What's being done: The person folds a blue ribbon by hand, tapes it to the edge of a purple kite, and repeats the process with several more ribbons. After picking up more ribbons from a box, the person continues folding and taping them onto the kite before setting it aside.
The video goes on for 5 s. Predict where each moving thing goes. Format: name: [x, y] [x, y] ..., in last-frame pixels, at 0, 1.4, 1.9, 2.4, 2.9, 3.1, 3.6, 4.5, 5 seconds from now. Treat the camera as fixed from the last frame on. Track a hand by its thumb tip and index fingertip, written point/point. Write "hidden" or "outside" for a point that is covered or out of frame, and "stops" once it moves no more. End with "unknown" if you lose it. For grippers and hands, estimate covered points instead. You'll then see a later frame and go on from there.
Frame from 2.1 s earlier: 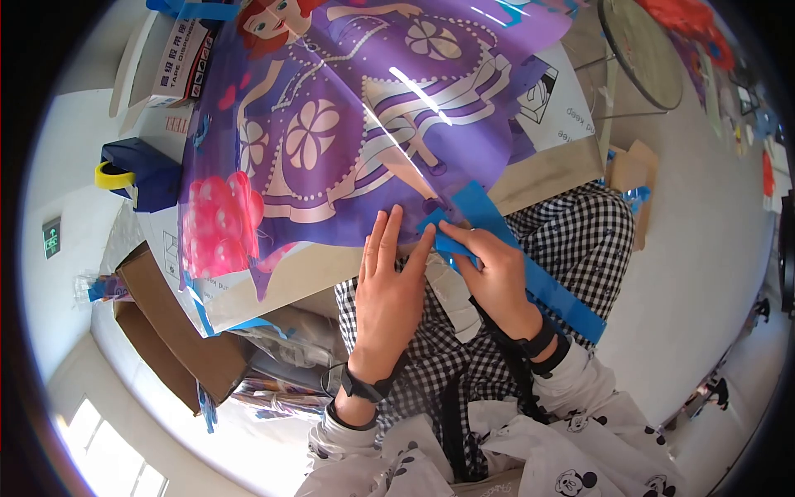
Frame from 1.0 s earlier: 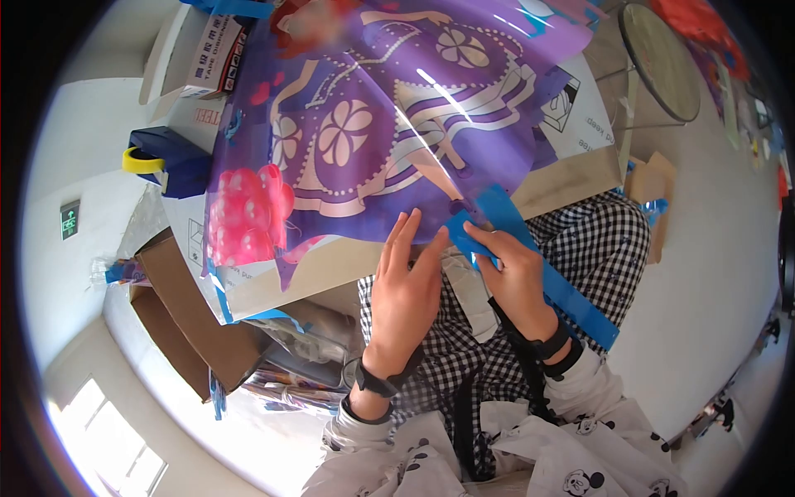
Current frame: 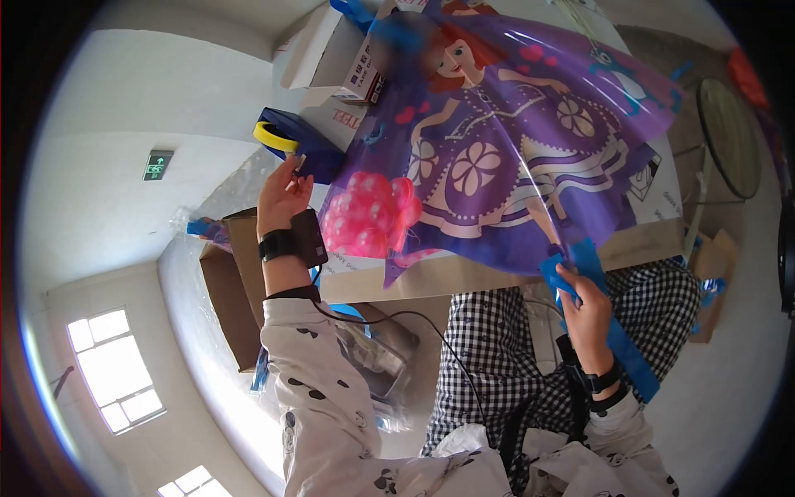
piece of clear tape: hidden [296, 163] [312, 174] [566, 244] [573, 242] [566, 239] [565, 245] stops
left hand: [288, 155]/[292, 160] [304, 164]/[307, 162] [349, 168]/[348, 167] [540, 263]/[566, 237] [550, 249]/[570, 230] [546, 253]/[564, 228] [564, 242]/[572, 225] [557, 244]/[573, 231] [551, 256]/[573, 235]

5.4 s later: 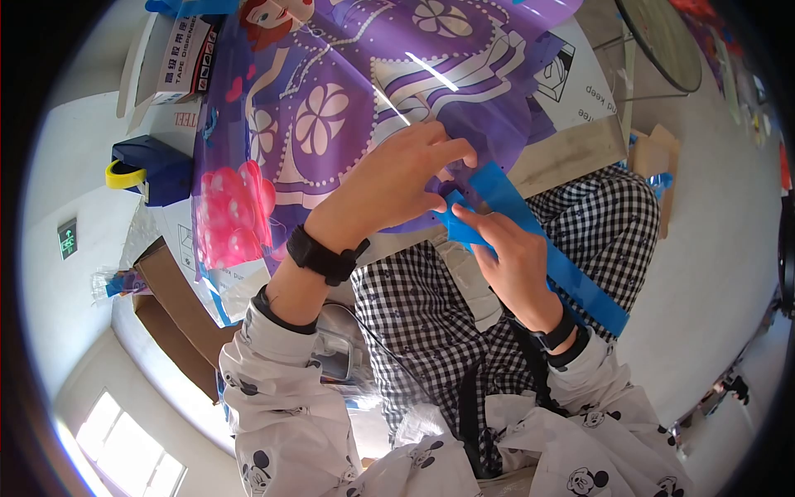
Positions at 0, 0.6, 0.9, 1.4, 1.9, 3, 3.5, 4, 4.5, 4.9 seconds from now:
long blue ribbon: [460, 225] [458, 225] [457, 224] [453, 225] [455, 227] [452, 228] [450, 212] [528, 282] stops
short blue ribbon: hidden hidden hidden hidden hidden hidden hidden [679, 355] [663, 335] [682, 253]
left hand: [443, 203]/[467, 166] [438, 204]/[467, 167] [439, 203]/[468, 167] [434, 182]/[446, 154] [445, 210]/[453, 198] [445, 194]/[452, 166] [435, 204]/[416, 165] [429, 195]/[416, 165] [438, 320]/[432, 296] [402, 351]/[399, 334]
right hand: [475, 239]/[460, 206] [475, 237]/[459, 208] [475, 236]/[459, 207] [476, 238]/[460, 207] [475, 237]/[460, 208] [476, 238]/[463, 211] [476, 242]/[465, 214] [734, 318]/[721, 300] [723, 328]/[727, 321] [724, 227]/[720, 223]

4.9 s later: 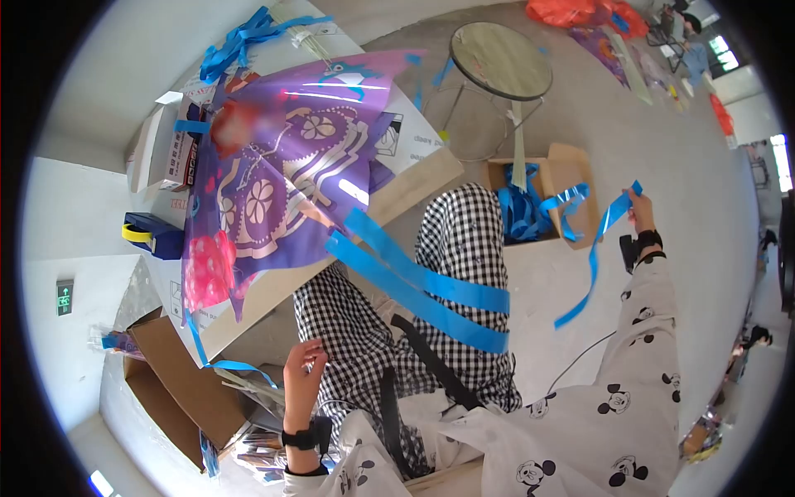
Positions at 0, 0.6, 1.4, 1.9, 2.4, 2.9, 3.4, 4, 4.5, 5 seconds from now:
purple princess kite: [283, 176] [283, 176] [281, 167] [265, 234] [211, 366] [185, 419] [420, 180] hidden outside [309, 185]
long blue ribbon: [420, 302] [420, 302] [368, 293] [436, 336] [436, 336] [436, 336] [507, 359] [595, 292] [431, 307] [429, 278]
short blue ribbon: [599, 239] [553, 208] hidden hidden hidden hidden hidden hidden hidden hidden
left hand: [323, 356]/[319, 343] [275, 330]/[264, 314] [203, 297]/[197, 299] [183, 410]/[190, 370] unknown
right hand: [630, 192]/[627, 193] [561, 203]/[567, 185] [389, 345]/[373, 318] [329, 317]/[303, 261] [290, 303]/[288, 238] [202, 458]/[174, 408] [498, 48]/[504, 52] unknown

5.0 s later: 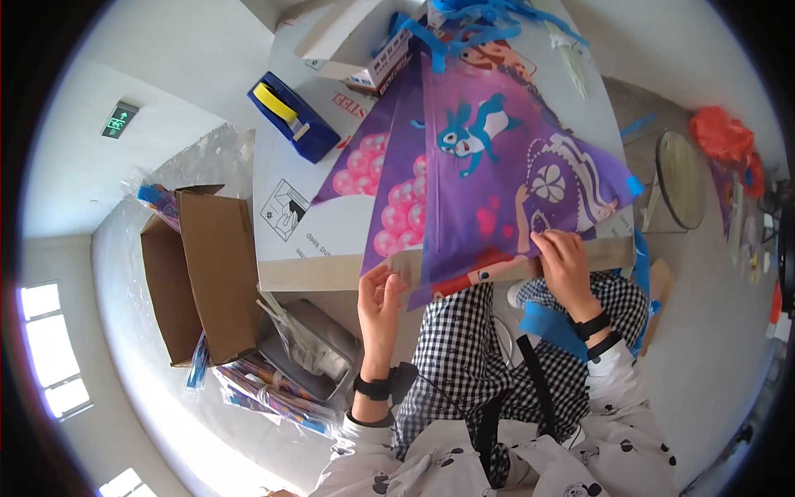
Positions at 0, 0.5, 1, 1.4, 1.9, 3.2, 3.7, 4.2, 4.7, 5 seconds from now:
purple princess kite: [503, 180] [498, 194] [492, 193] [484, 191] [479, 191] [475, 201] [482, 202] [492, 201] [511, 192] [509, 176]
left hand: [397, 279]/[388, 270] [419, 315]/[419, 316] [406, 305]/[406, 309] [402, 303]/[402, 303] [397, 306]/[398, 309] [397, 321]/[391, 309] [395, 316]/[396, 313] [403, 309]/[403, 306] [397, 284]/[398, 280] [372, 256]/[375, 251]
right hand: [545, 250]/[537, 234] [517, 281]/[512, 258] [483, 298]/[479, 261] [472, 294]/[471, 251] [468, 296]/[471, 250] [444, 295]/[441, 301] [445, 299]/[440, 304] [488, 281]/[485, 289] [530, 264]/[522, 272] [554, 245]/[551, 267]

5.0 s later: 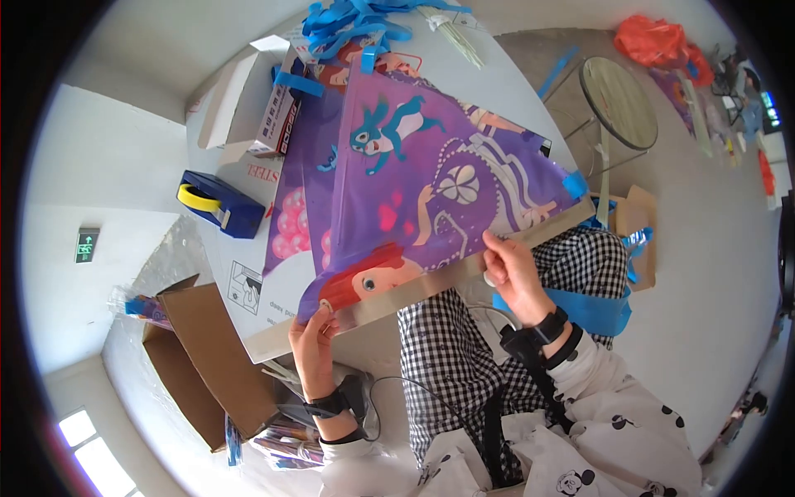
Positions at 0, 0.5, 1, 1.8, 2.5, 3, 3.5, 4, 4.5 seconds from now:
purple princess kite: [416, 186] [411, 177] [435, 172] [449, 172] [479, 164] [530, 167] [539, 168] [543, 179] [472, 183]
long blue ribbon: [584, 313] [584, 313] [584, 313] [554, 194] [542, 197] [545, 191] [548, 190] [562, 192] [536, 205]
left hand: [321, 308]/[323, 303] [333, 308]/[308, 305] [455, 258]/[441, 223] [496, 263]/[495, 217] [566, 187]/[571, 186] [570, 204]/[571, 201] [558, 201]/[553, 197] [548, 190]/[550, 167] [503, 262]/[508, 233]
right hand: [487, 235]/[493, 258] [483, 240]/[474, 260] [554, 206]/[560, 227] [583, 188]/[581, 187] [565, 208]/[580, 202] [556, 207]/[564, 186] [555, 205]/[556, 184] [577, 199]/[571, 188] [598, 215]/[589, 213]

